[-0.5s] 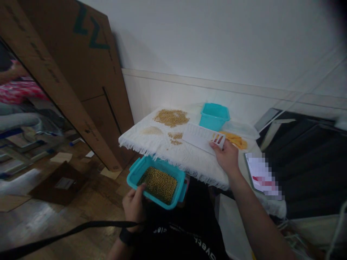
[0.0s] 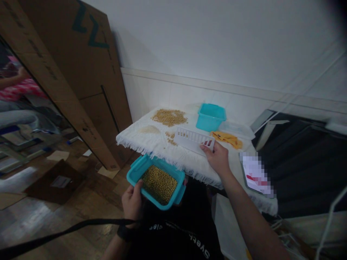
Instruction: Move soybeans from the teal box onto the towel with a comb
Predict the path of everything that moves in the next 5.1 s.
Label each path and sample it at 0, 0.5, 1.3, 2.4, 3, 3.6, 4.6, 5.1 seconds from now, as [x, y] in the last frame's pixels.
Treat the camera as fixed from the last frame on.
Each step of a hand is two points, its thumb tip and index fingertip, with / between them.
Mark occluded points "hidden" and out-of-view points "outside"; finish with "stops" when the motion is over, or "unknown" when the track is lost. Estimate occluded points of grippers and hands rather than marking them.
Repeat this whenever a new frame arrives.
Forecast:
teal plastic box with soybeans: [157, 183] [155, 182] [149, 180] [150, 179] [150, 179] [147, 178] stops
white slotted plastic comb: [194, 141] [193, 142] [189, 147] [186, 143] [188, 143] [175, 150] [187, 142] [186, 142]
left hand: [142, 180]/[142, 190] [142, 179]/[142, 190] [136, 178]/[137, 189] [137, 177]/[138, 188] [136, 177]/[138, 187] [134, 176]/[135, 186] stops
right hand: [202, 145]/[204, 147] [200, 146]/[201, 145] [197, 152]/[198, 151] [193, 150]/[194, 149] [195, 147]/[196, 147] [183, 156]/[184, 157] [194, 148]/[195, 148] [192, 147]/[193, 147]

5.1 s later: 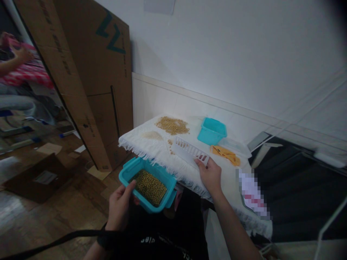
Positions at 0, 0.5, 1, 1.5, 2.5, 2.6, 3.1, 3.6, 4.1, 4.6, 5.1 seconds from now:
white slotted plastic comb: [190, 152] [184, 155] [189, 151] [192, 148] [186, 147] [186, 147] [179, 160] [201, 151] [198, 152] [193, 153] [190, 153]
right hand: [196, 159]/[196, 159] [191, 160]/[190, 160] [196, 158]/[195, 158] [198, 154]/[198, 155] [192, 154]/[191, 153] [192, 154]/[191, 153] [186, 166]/[184, 164] [207, 157]/[206, 156] [204, 158]/[204, 159] [200, 159]/[200, 159] [196, 159]/[195, 158]

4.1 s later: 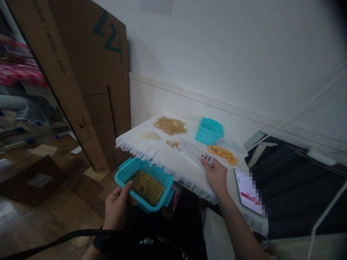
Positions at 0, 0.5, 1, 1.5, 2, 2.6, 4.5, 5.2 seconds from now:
white slotted plastic comb: [196, 152] [191, 154] [188, 153] [175, 168] [187, 149] [184, 149] [178, 144] [179, 146]
right hand: [202, 158]/[202, 159] [198, 159]/[198, 159] [194, 159]/[193, 158] [185, 171]/[181, 168] [193, 154]/[192, 153] [191, 155]/[190, 154] [185, 148]/[185, 150] [187, 150]/[186, 150]

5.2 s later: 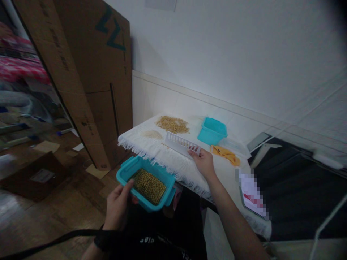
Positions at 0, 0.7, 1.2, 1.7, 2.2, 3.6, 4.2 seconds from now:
white slotted plastic comb: [182, 145] [181, 147] [177, 153] [187, 145] [180, 146] [173, 148] [204, 153]
right hand: [189, 150]/[188, 149] [188, 152]/[187, 150] [186, 158]/[184, 157] [193, 152]/[191, 152] [187, 151]/[186, 150] [177, 152]/[176, 152] [208, 157]/[208, 156]

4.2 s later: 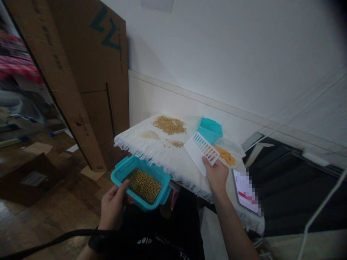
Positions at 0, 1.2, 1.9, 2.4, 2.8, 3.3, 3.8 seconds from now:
white slotted plastic comb: [201, 152] [191, 153] [184, 154] [182, 150] [177, 146] [174, 147] [172, 147]
right hand: [204, 156]/[204, 155] [193, 159]/[193, 160] [188, 160]/[187, 160] [187, 157]/[186, 157] [182, 153]/[181, 152] [180, 153]/[179, 155] [178, 153]/[177, 155]

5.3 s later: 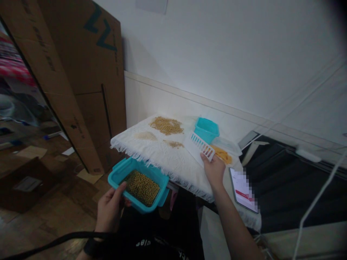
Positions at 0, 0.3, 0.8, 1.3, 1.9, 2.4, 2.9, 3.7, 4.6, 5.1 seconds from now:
white slotted plastic comb: [200, 149] [198, 148] [195, 151] [197, 156] [194, 157] [190, 158] [180, 166] [192, 151] [186, 148] [185, 148]
right hand: [203, 153]/[203, 154] [201, 153]/[201, 153] [200, 158]/[199, 160] [202, 161]/[201, 163] [199, 164]/[199, 163] [195, 165]/[195, 165] [186, 174]/[185, 173] [199, 157]/[198, 158] [192, 154]/[192, 155] [190, 154]/[190, 153]

